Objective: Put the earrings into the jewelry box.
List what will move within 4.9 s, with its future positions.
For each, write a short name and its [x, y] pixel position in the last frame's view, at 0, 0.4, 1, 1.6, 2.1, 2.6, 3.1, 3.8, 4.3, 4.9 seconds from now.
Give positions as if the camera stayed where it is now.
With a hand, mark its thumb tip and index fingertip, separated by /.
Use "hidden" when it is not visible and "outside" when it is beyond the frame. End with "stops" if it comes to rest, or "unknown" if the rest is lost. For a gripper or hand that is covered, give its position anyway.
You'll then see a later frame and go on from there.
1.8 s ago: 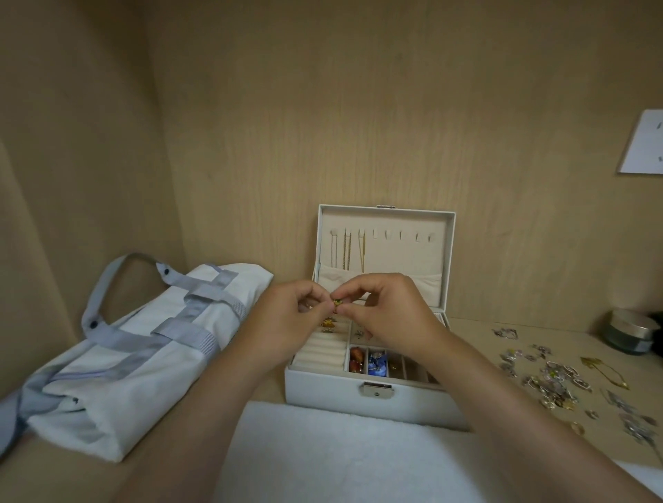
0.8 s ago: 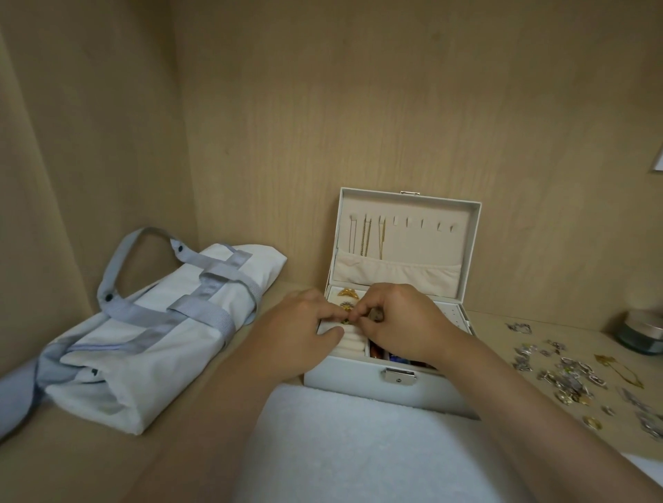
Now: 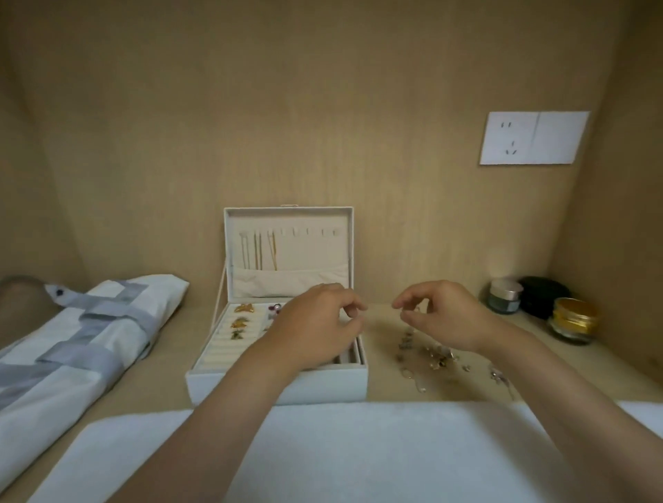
silver ring: hidden hidden hidden hidden hidden [281, 301] [282, 301] [265, 289] [228, 335] [231, 350]
small pale gold earring: hidden hidden [432, 361] [410, 311] [316, 306] hidden hidden hidden hidden hidden
left hand: [363, 314]/[368, 306] [426, 346]/[435, 347] [411, 372]/[413, 366] [384, 308]/[384, 308] [282, 296]/[285, 293] [278, 298]/[279, 296] [270, 301]/[278, 285] [259, 288]/[258, 287] [222, 334]/[225, 325] [221, 350]/[230, 341]
right hand: [401, 312]/[393, 310] [453, 350]/[445, 349] [432, 363]/[428, 358] [411, 311]/[410, 313] [321, 306]/[320, 309] [281, 302]/[278, 300] [287, 297]/[282, 307] [264, 293]/[265, 287] [226, 337]/[224, 333] [240, 346]/[225, 348]

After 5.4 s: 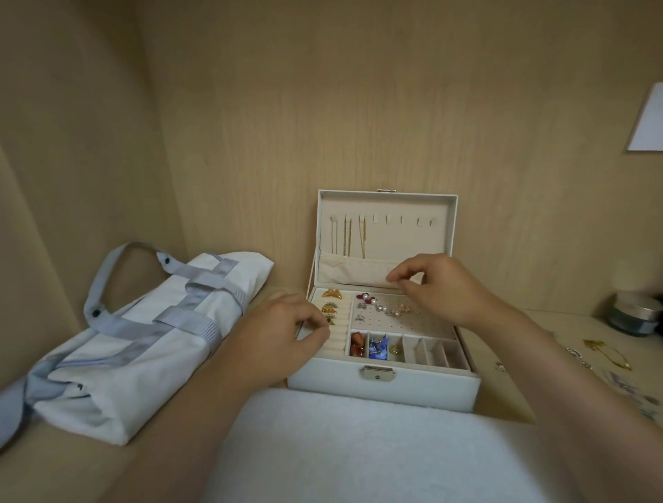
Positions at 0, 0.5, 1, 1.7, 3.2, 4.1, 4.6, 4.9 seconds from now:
small pale gold earring: [404, 308] [402, 305] [400, 272] [389, 270] [377, 295] [386, 298] stops
gold stud earring: hidden hidden hidden hidden hidden hidden [559, 378] [551, 336]
left hand: [327, 327]/[329, 328] [388, 294]/[391, 292] [385, 274]/[387, 270] [388, 267]/[387, 271] [374, 296]/[375, 288] [550, 333]/[553, 330] [537, 364]/[549, 359] [550, 348]/[556, 332]
right hand: [399, 280]/[385, 281] [403, 306]/[393, 300] [399, 274]/[391, 266] [393, 269]/[386, 261] [382, 291]/[376, 288] [576, 337]/[569, 333] [567, 382]/[558, 374] [556, 340]/[553, 339]

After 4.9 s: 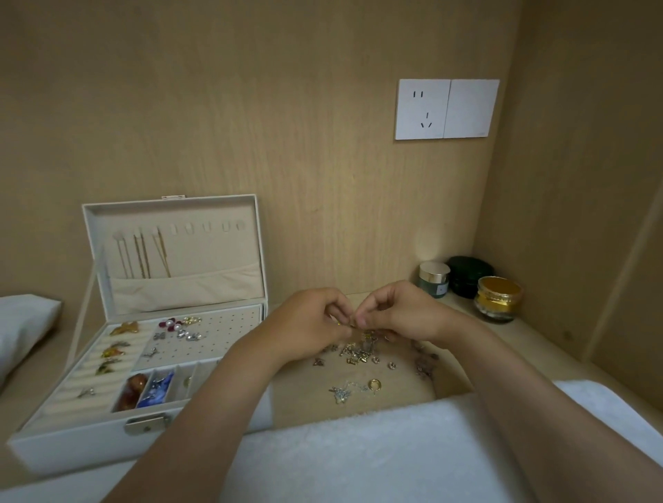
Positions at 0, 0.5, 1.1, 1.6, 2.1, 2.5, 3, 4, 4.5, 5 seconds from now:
gold stud earring: [352, 322] [337, 305] hidden hidden hidden [171, 298] [173, 299] [235, 308] hidden hidden
silver star earring: [318, 362] [318, 362] [313, 361] [233, 320] [212, 340] [212, 340] [212, 340] [212, 340] [194, 321] [173, 299]
left hand: [352, 333]/[354, 317] [342, 314]/[333, 304] [311, 309]/[315, 306] [201, 308]/[203, 304] [165, 315]/[165, 305] [168, 306]/[169, 295] [174, 303]/[172, 303] [216, 333]/[219, 329] [219, 329]/[218, 331] [173, 293]/[179, 295]
right hand: [357, 324]/[355, 324] [343, 309]/[335, 306] [314, 357]/[309, 357] [237, 316]/[237, 319] [193, 308]/[190, 308] [177, 302]/[175, 295] [176, 297]/[176, 295] [238, 311]/[234, 306] [233, 316]/[232, 316] [187, 304]/[179, 292]

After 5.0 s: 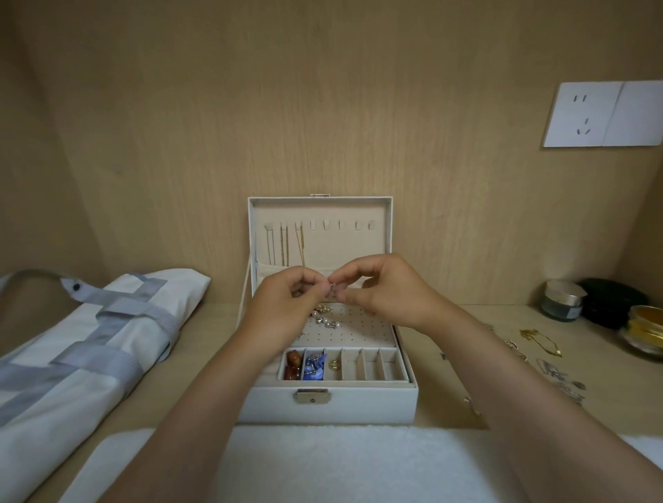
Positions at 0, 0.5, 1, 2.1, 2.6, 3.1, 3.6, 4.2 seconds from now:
silver star earring: [334, 287] [317, 285] [309, 291] [304, 330] [302, 333] hidden hidden [315, 331]
left hand: [327, 282]/[333, 284] [313, 284]/[320, 289] [308, 290]/[316, 298] [300, 327]/[309, 321] [296, 328]/[307, 327] [297, 327]/[306, 323] [301, 324]/[310, 320] [304, 328]/[311, 323]
right hand: [338, 293]/[331, 282] [319, 294]/[318, 286] [310, 298]/[312, 289] [305, 335]/[301, 330] [301, 339]/[302, 334] [317, 308]/[315, 308] [314, 324]/[313, 319] [322, 330]/[310, 326]

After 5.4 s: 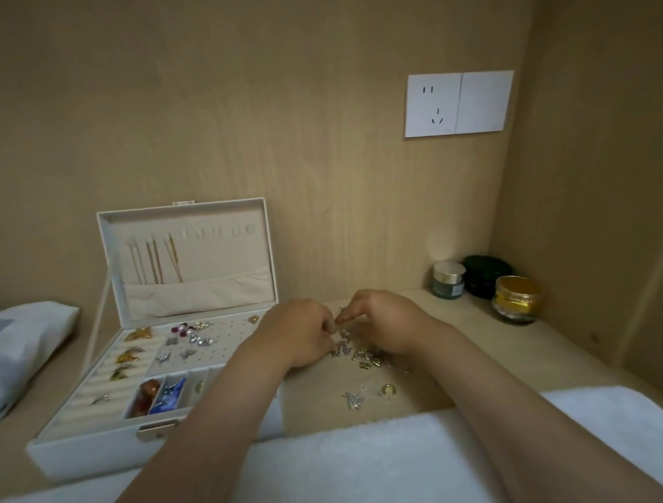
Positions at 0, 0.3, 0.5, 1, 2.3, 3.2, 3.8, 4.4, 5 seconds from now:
small silver earring: hidden hidden hidden hidden [335, 337] [237, 333] [223, 350] [207, 368] [207, 395]
left hand: [337, 342]/[337, 334] [334, 341]/[339, 335] [333, 324]/[338, 309] [336, 344]/[344, 339] [318, 289]/[325, 292] [224, 308]/[235, 304] [177, 329]/[170, 326] [218, 346]/[230, 344] [181, 332]/[184, 331]
right hand: [347, 328]/[333, 324] [348, 335]/[341, 333] [347, 319]/[342, 321] [359, 332]/[350, 328] [338, 336]/[333, 336] [239, 328]/[237, 332] [182, 340]/[180, 335] [206, 367]/[210, 370] [201, 353]/[202, 357]

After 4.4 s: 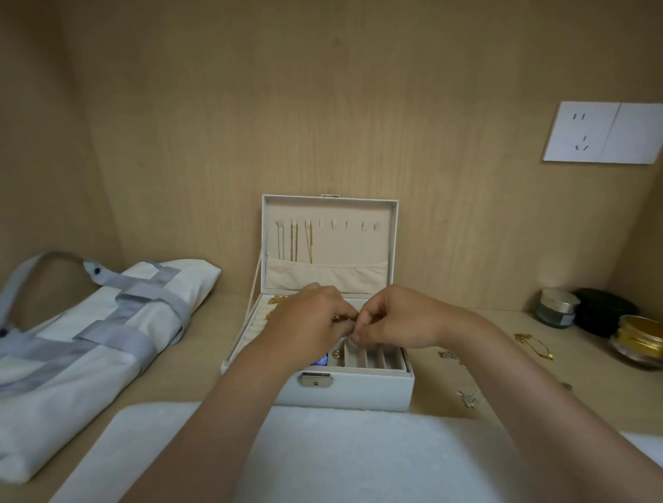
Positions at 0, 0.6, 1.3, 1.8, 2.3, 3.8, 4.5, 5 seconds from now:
silver stud earring: hidden hidden [326, 299] [316, 309] [307, 319] hidden [309, 327] [309, 327]
small silver earring: [351, 338] [353, 360] [353, 360] [353, 360] hidden hidden hidden hidden
left hand: [357, 322]/[365, 323] [334, 303]/[341, 303] [320, 297]/[323, 287] [296, 300]/[308, 301] [294, 316]/[313, 311] [378, 324]/[386, 313] [446, 352]/[457, 353] [447, 350]/[444, 347]
right hand: [349, 337]/[352, 340] [347, 324]/[346, 328] [324, 311]/[326, 295] [332, 302]/[332, 299] [305, 322]/[308, 319] [424, 318]/[416, 309] [479, 353]/[475, 356] [452, 346]/[446, 348]

